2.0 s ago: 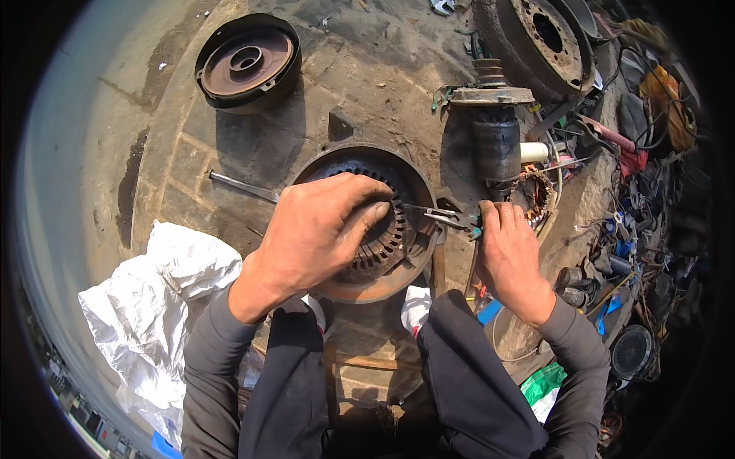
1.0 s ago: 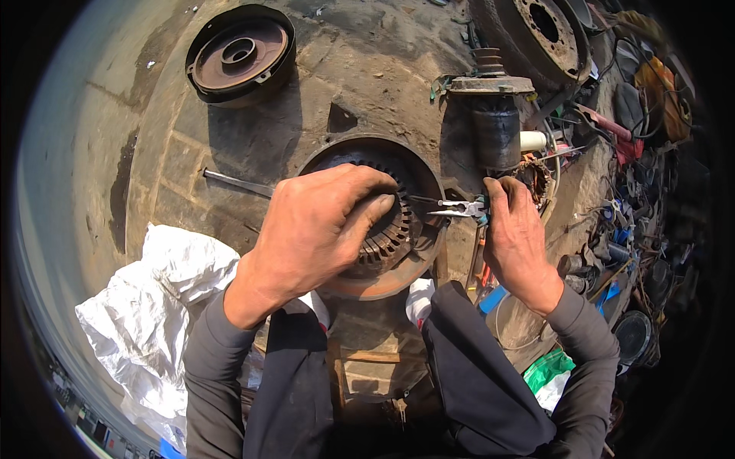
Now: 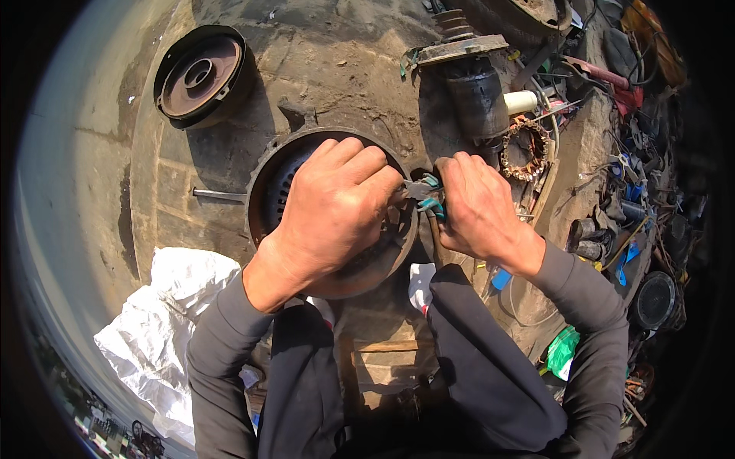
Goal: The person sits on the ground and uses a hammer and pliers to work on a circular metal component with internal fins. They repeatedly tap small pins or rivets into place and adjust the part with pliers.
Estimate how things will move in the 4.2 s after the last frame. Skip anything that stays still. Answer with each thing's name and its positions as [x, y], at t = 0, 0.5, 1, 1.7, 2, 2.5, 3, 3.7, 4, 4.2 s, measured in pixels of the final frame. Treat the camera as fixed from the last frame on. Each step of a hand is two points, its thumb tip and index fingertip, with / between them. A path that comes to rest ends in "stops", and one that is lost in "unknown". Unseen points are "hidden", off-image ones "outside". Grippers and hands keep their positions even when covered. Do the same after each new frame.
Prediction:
pliers with teal handles: [426, 193] [434, 193] [418, 198] [407, 183] [430, 192] [471, 226] [462, 229] [456, 237] [450, 243] [450, 243]
steel hammer with wooden handle: [434, 229] [434, 229] [434, 229] [434, 229] [434, 229] [434, 229] [434, 229] [444, 206] [511, 247] [473, 268]
thin metal pin: [403, 188] [400, 183] [396, 184] [390, 179] [424, 158] [374, 146] [383, 177] [384, 177] [399, 195] [401, 203]
left hand: [386, 194]/[392, 182] [377, 195]/[385, 183] [382, 187]/[384, 183] [387, 184]/[393, 176] [401, 159]/[412, 144] [369, 150]/[373, 137] [378, 179]/[386, 165] [372, 190]/[378, 176] [376, 202]/[381, 192] [373, 209]/[379, 201]
right hand: [448, 214]/[447, 181] [463, 194]/[451, 130] [440, 217]/[446, 135] [440, 197]/[429, 132] [443, 220]/[464, 143] [466, 240]/[478, 219] [460, 239]/[477, 227] [443, 229]/[446, 228] [488, 274]/[495, 251] [466, 283]/[475, 255]

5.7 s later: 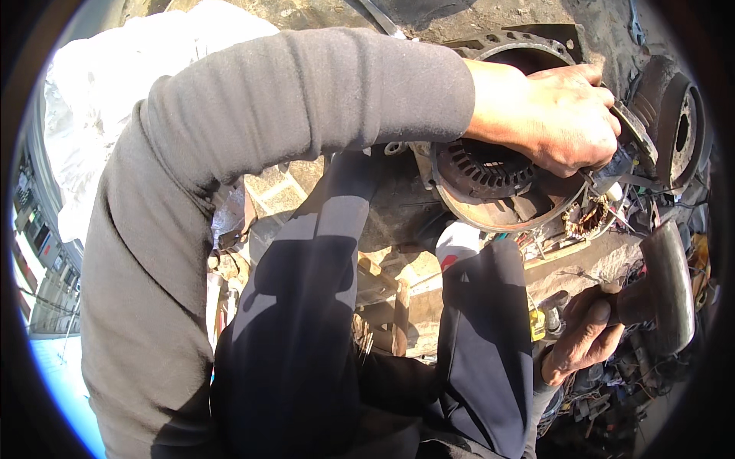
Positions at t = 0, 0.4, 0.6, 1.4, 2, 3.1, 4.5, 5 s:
steel hammer with wooden handle: [634, 303] [636, 304] [607, 241] [608, 236] [673, 277] [704, 292] hidden [675, 310]
thin metal pin: [588, 177] [589, 175] [591, 169] [620, 167] [649, 166] [598, 161] [569, 164] [575, 171]
left hand: [568, 159]/[578, 155] [568, 157]/[580, 146] [566, 153]/[576, 143] [571, 153]/[585, 149] [629, 162]/[647, 164] [584, 147]/[609, 158] [552, 151]/[572, 151] [553, 152]/[571, 148]
right hand: [600, 293]/[595, 277] [602, 299]/[598, 282] [581, 263]/[576, 259] [570, 254]/[567, 250] [579, 263]/[569, 260] [572, 254]/[562, 250] [570, 267]/[564, 268] [595, 290]/[618, 260]

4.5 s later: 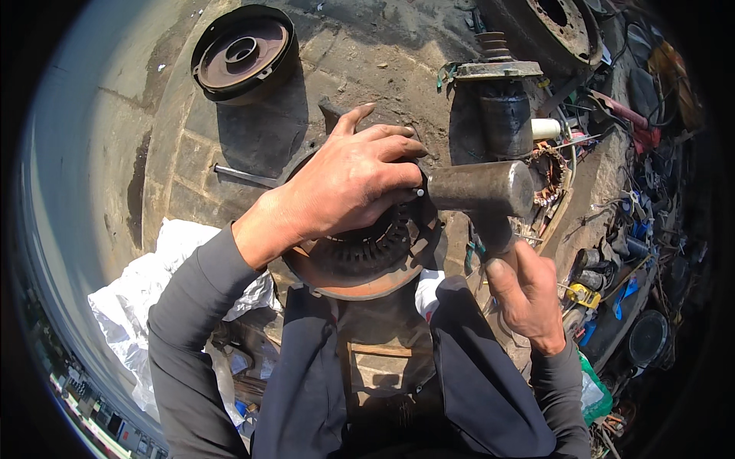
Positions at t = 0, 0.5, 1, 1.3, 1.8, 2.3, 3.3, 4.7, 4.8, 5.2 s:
steel hammer with wooden handle: [491, 224] [548, 248] [542, 256] [559, 244] [515, 229] [495, 207] [545, 198] [524, 214] [571, 243] [568, 248]
thin metal pin: [419, 193] [431, 191] [432, 178] [435, 179] [435, 178] [433, 160] [424, 108] [433, 175] [436, 175] [433, 181]
left hand: [398, 197]/[409, 183] [402, 196]/[415, 176] [407, 190]/[419, 170] [406, 187]/[419, 170] [401, 183]/[418, 167] [405, 184]/[418, 164] [412, 125]/[406, 112] [407, 189]/[414, 170] [410, 191]/[420, 170] [409, 189]/[412, 167]
right hand: [490, 266]/[496, 266] [519, 270]/[521, 225] [513, 271]/[509, 239] [522, 268]/[519, 233] [501, 261]/[499, 238] [496, 246]/[500, 240] [534, 235]/[520, 240] [512, 258]/[511, 246] [534, 283]/[528, 246] [533, 283]/[522, 245]

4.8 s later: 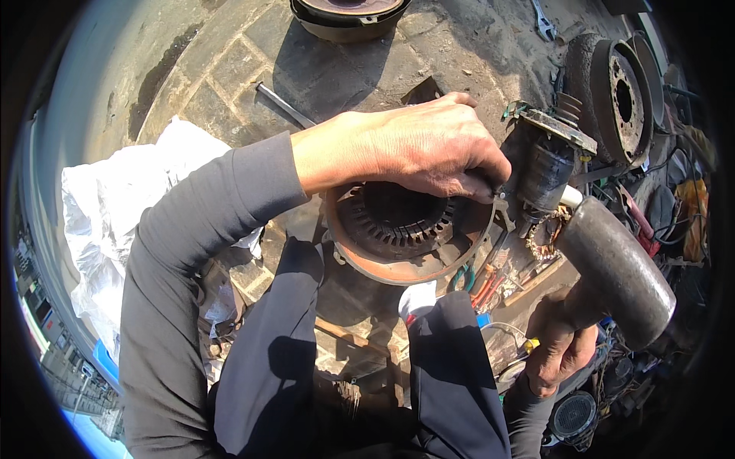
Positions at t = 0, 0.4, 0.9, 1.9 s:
steel hammer with wooden handle: [589, 301] [591, 303] [564, 300] [556, 263]
right hand: [552, 322]/[552, 290] [558, 321]/[552, 288] [537, 310]/[540, 283] [533, 295]/[532, 280]

